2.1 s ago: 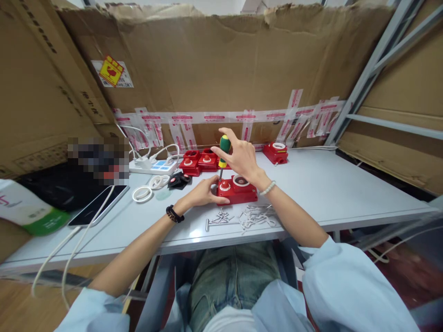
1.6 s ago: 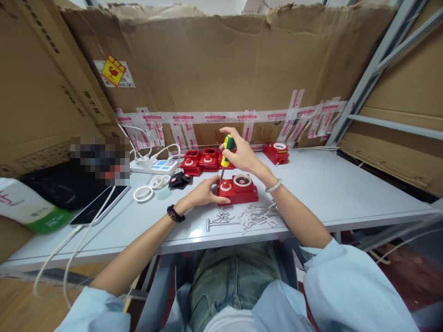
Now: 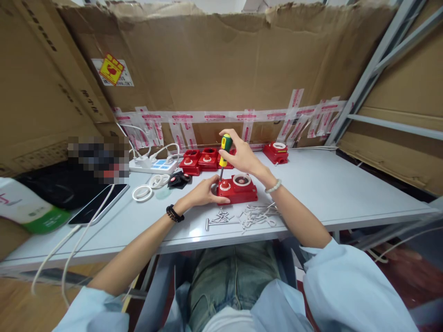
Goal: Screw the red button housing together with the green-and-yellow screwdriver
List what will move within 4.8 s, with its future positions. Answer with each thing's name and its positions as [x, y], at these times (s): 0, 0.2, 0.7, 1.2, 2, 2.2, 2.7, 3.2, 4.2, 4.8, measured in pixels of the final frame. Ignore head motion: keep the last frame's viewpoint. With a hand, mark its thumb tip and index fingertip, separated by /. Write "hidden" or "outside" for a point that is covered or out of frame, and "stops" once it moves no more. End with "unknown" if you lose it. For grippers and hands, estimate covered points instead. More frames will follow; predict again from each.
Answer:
green-and-yellow screwdriver: [224, 154] [223, 154] [228, 169] [222, 178] [235, 158] [236, 157] [231, 159] [217, 163] [222, 162] [219, 164]
right hand: [220, 151]/[219, 137] [216, 151]/[220, 140] [220, 160]/[225, 149] [215, 174]/[217, 163] [229, 150]/[237, 141] [231, 149]/[239, 139] [224, 153]/[231, 144] [206, 155]/[209, 140] [216, 156]/[212, 137] [216, 161]/[206, 142]

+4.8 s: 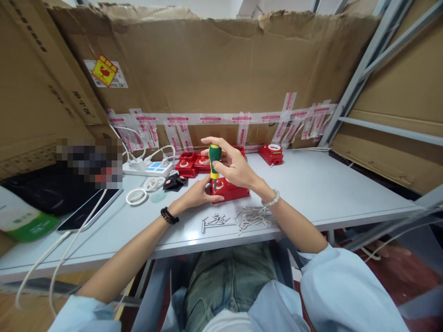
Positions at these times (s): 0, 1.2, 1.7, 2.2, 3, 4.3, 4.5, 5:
green-and-yellow screwdriver: [215, 166] [218, 163] [217, 165] [219, 166] [216, 165] [217, 164] [240, 143] [260, 163]
right hand: [212, 163]/[202, 144] [216, 157]/[210, 138] [214, 160]/[208, 139] [212, 161]/[209, 142] [215, 165]/[207, 144] [209, 160]/[214, 141] [236, 136]/[243, 117] [254, 169]/[254, 169]

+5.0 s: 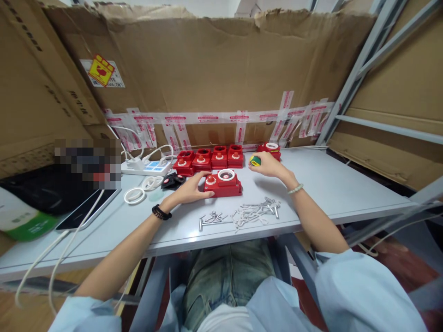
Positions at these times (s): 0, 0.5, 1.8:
green-and-yellow screwdriver: [257, 161] [260, 184] [271, 142]
metal T-handle wrench: [215, 223] [215, 223] [234, 139]
left hand: [214, 193]/[213, 174] [212, 192]/[211, 172] [232, 168]/[235, 176]
right hand: [251, 168]/[252, 167] [253, 198]/[256, 191] [254, 147]/[257, 145]

